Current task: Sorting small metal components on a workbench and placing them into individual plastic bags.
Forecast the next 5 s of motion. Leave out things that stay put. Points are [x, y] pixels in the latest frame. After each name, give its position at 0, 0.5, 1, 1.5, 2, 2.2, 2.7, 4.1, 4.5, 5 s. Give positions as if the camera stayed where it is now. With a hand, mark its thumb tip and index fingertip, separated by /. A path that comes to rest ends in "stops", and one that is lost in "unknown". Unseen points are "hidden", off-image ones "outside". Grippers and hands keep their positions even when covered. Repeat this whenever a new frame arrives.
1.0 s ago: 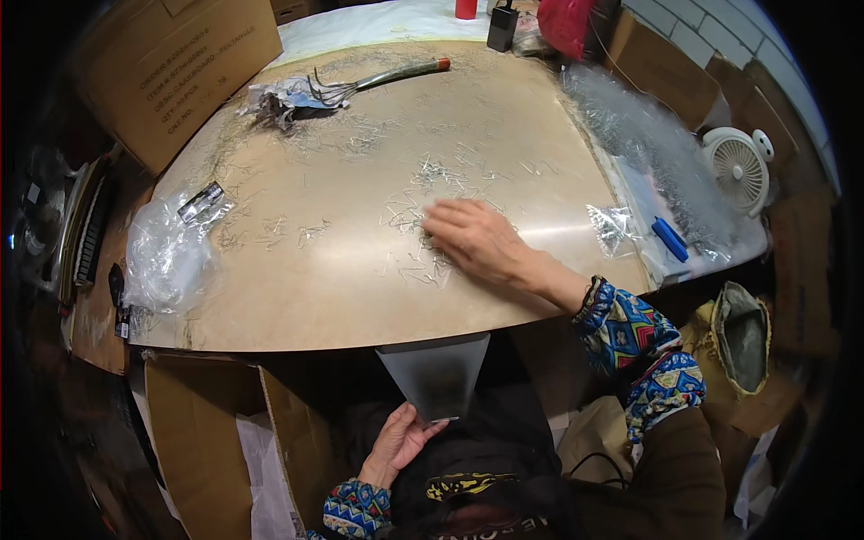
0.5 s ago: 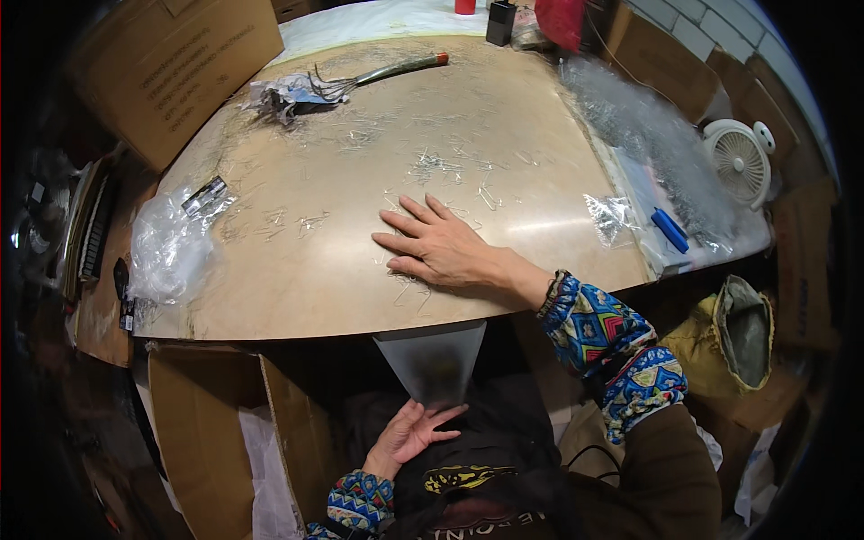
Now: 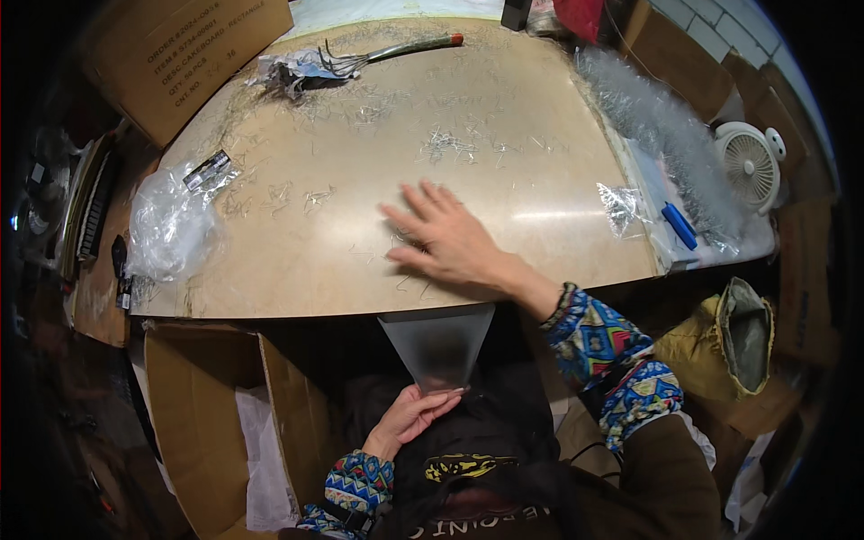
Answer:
first bunch of small metal pins: [408, 256] [436, 370] hidden hidden hidden hidden hidden hidden hidden hidden
small clear plastic bag: [447, 393] [442, 400] [439, 407] [435, 415] [521, 253] [603, 196] [567, 238] [623, 209] stops
small clear plastic bag: hidden hidden hidden hidden hidden hidden [221, 241] [455, 429] [454, 418] [454, 412]
left hand: [443, 394]/[453, 378] [440, 402]/[448, 392] [453, 404]/[455, 391] [436, 419]/[448, 395] [433, 389]/[438, 363] [421, 374]/[428, 349] [272, 263]/[250, 243] [417, 394]/[415, 402] [421, 392]/[419, 390] [410, 379]/[404, 367]
right hand: [394, 254]/[388, 204] [440, 347]/[414, 327] [444, 387]/[439, 372] [452, 397]/[442, 349] [539, 224]/[548, 227] [613, 161]/[615, 169] [535, 195]/[531, 175] [454, 395]/[458, 392] [480, 387]/[475, 383] [434, 131]/[445, 98]

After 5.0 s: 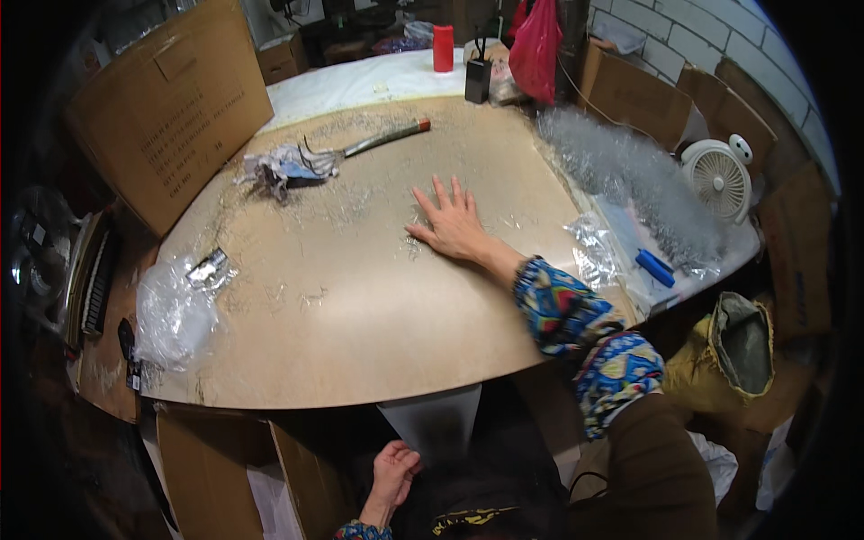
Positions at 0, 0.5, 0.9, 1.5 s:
second bunch of small metal pins: [427, 232] [437, 286] [428, 321] [429, 442]
left hand: [414, 453]/[407, 443] [413, 458]/[416, 456] [427, 460]/[439, 444] [444, 468]/[450, 459]
right hand: [411, 226]/[417, 192] [458, 232]/[457, 213] [394, 297]/[388, 270] [451, 407]/[429, 403]

